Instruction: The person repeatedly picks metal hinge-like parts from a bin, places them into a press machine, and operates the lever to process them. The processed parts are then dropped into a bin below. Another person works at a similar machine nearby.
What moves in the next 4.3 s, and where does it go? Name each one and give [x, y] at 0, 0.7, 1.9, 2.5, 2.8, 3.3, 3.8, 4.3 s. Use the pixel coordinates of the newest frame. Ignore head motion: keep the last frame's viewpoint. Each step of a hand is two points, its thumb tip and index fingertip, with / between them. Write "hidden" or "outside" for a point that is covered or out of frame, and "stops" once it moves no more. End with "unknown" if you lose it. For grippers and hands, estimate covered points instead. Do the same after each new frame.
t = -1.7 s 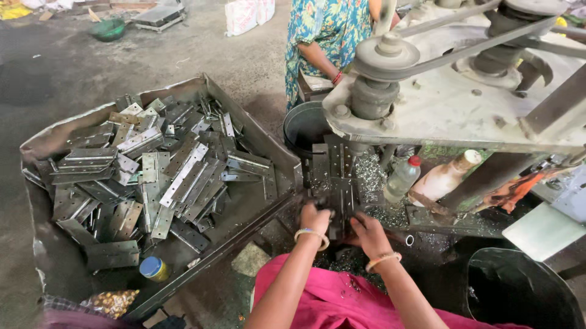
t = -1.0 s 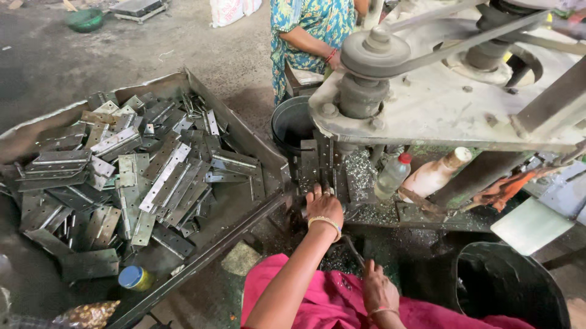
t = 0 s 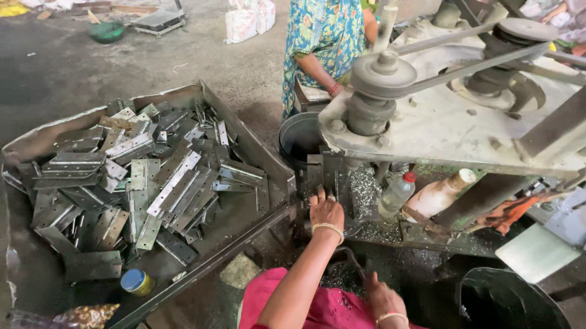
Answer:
bent metal lever handle: [352, 257] [347, 257] [351, 243] [348, 253] [348, 243] [346, 259] [349, 252] [356, 255]
dark metal hinge: [330, 189] [327, 171] [329, 187] [326, 185] [326, 175] [323, 174] hidden hidden
left hand: [331, 210]/[331, 206] [330, 194]/[327, 184] [334, 208]/[333, 206] [331, 208]/[331, 208] [330, 201]/[330, 200] [331, 192]/[327, 185] [292, 200]/[283, 195] [280, 196]/[261, 189]
right hand: [370, 283]/[373, 275] [365, 288]/[369, 274] [363, 266]/[362, 260] [356, 278]/[368, 284] [357, 275]/[368, 281] [359, 279]/[369, 282] [360, 283]/[371, 280] [367, 276]/[377, 267]

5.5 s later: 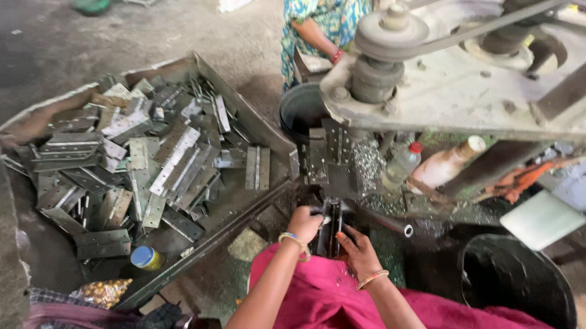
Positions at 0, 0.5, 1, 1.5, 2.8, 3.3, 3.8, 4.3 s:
bent metal lever handle: [379, 220] [355, 225] [355, 223] [349, 231] [350, 232] [361, 226] [366, 228] [356, 222]
dark metal hinge: [331, 228] [330, 178] [326, 171] [318, 162] [328, 146] [342, 194] [347, 170] [335, 159]
left hand: [325, 216]/[326, 214] [335, 202]/[332, 194] [328, 196]/[328, 184] [327, 190]/[327, 181] [333, 175]/[331, 167] [343, 209]/[338, 193] [346, 186]/[343, 177] [338, 188]/[338, 185]
right hand: [335, 231]/[339, 218] [365, 248]/[377, 239] [357, 247]/[372, 252] [360, 256]/[373, 259] [364, 258]/[375, 256] [371, 239]/[380, 234] [374, 236]/[383, 234] [368, 255]/[376, 251]

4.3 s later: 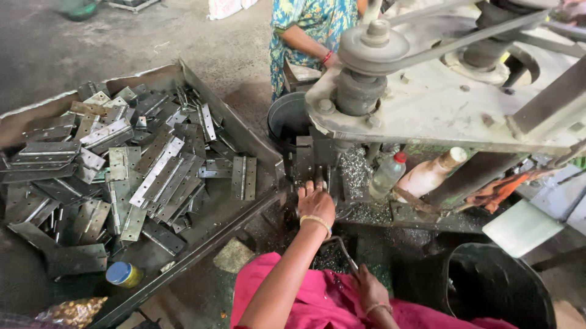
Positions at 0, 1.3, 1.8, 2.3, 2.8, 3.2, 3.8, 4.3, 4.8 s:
bent metal lever handle: [341, 242] [332, 254] [336, 246] [338, 239] [335, 252] [335, 248] [339, 237] [336, 245] [332, 245]
dark metal hinge: [320, 180] [312, 171] hidden hidden hidden hidden hidden hidden hidden
grey metal hinge: [244, 178] [244, 178] [244, 178] [245, 198] [309, 198] [303, 192] [307, 188] [308, 179] [305, 168]
left hand: [323, 207]/[323, 205] [315, 194]/[312, 185] [245, 202]/[227, 191] [231, 202]/[229, 198] [320, 212]/[315, 188] [316, 215]/[313, 202] [315, 213]/[314, 207] [315, 204]/[314, 198] [311, 195]/[311, 187]
right hand: [352, 276]/[360, 272] [351, 287]/[358, 275] [348, 278]/[355, 265] [359, 271]/[364, 257] [354, 274]/[355, 267] [352, 275]/[355, 267] [358, 253]/[361, 254] [354, 286]/[359, 273] [349, 277]/[356, 273]

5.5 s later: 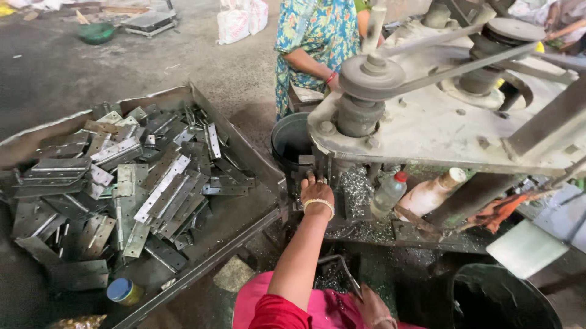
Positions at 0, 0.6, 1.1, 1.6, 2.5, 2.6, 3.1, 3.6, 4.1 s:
bent metal lever handle: [342, 260] [338, 255] [346, 252] [341, 251] [337, 253] [339, 247] [338, 243] [335, 250] [341, 260]
grey metal hinge: [320, 172] [318, 178] [340, 195] [318, 196] [317, 186] [317, 179] [318, 165] hidden hidden
left hand: [322, 193]/[321, 186] [323, 201]/[322, 191] [343, 211]/[347, 201] [327, 221]/[322, 209] [321, 207]/[321, 204] [322, 200]/[321, 200] [318, 196]/[315, 187] [265, 208]/[259, 198] [234, 201]/[232, 192]
right hand: [349, 290]/[359, 285] [350, 290]/[358, 286] [351, 270]/[366, 265] [351, 268]/[364, 264] [348, 282]/[354, 285] [347, 281]/[357, 285] [348, 278]/[359, 278] [348, 281]/[359, 267] [353, 281]/[364, 270]

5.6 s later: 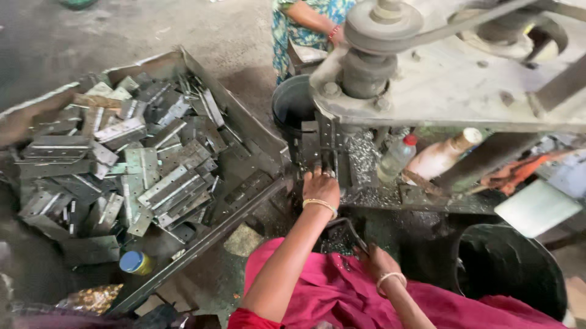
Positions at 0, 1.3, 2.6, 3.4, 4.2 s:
bent metal lever handle: [348, 224] [347, 240] [355, 231] [352, 231] [348, 232]
bluish steel hinge: [326, 166] [328, 162] [340, 169] [327, 178] [324, 165]
left hand: [332, 197]/[331, 189] [331, 189]/[331, 176] [351, 189]/[343, 188] [338, 207]/[332, 200] [329, 189]/[329, 188]
right hand: [359, 257]/[370, 263] [356, 266]/[366, 270] [366, 240]/[375, 250] [360, 263]/[372, 265] [360, 267]/[370, 266]

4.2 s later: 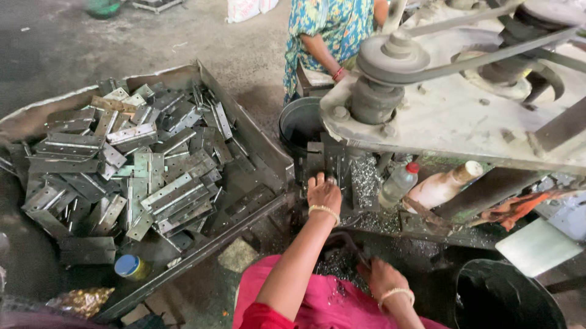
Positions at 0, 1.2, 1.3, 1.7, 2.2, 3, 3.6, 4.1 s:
bluish steel hinge: [330, 171] [329, 167] [330, 161] [327, 159] hidden hidden hidden hidden
dark metal hinge: [249, 201] [249, 201] [249, 201] [249, 201] [247, 197] [303, 190] [332, 194] [332, 183]
left hand: [332, 195]/[332, 194] [333, 186]/[333, 177] [331, 183]/[330, 176] [329, 175]/[327, 166] [249, 202]/[245, 183] [305, 210]/[309, 198] [350, 218]/[341, 197] [337, 204]/[336, 199]
right hand: [359, 275]/[368, 274] [357, 275]/[368, 273] [360, 277]/[369, 273] [360, 283]/[368, 278] [365, 280]/[375, 270] [359, 280]/[367, 276] [366, 264]/[378, 262] [366, 272]/[372, 272]

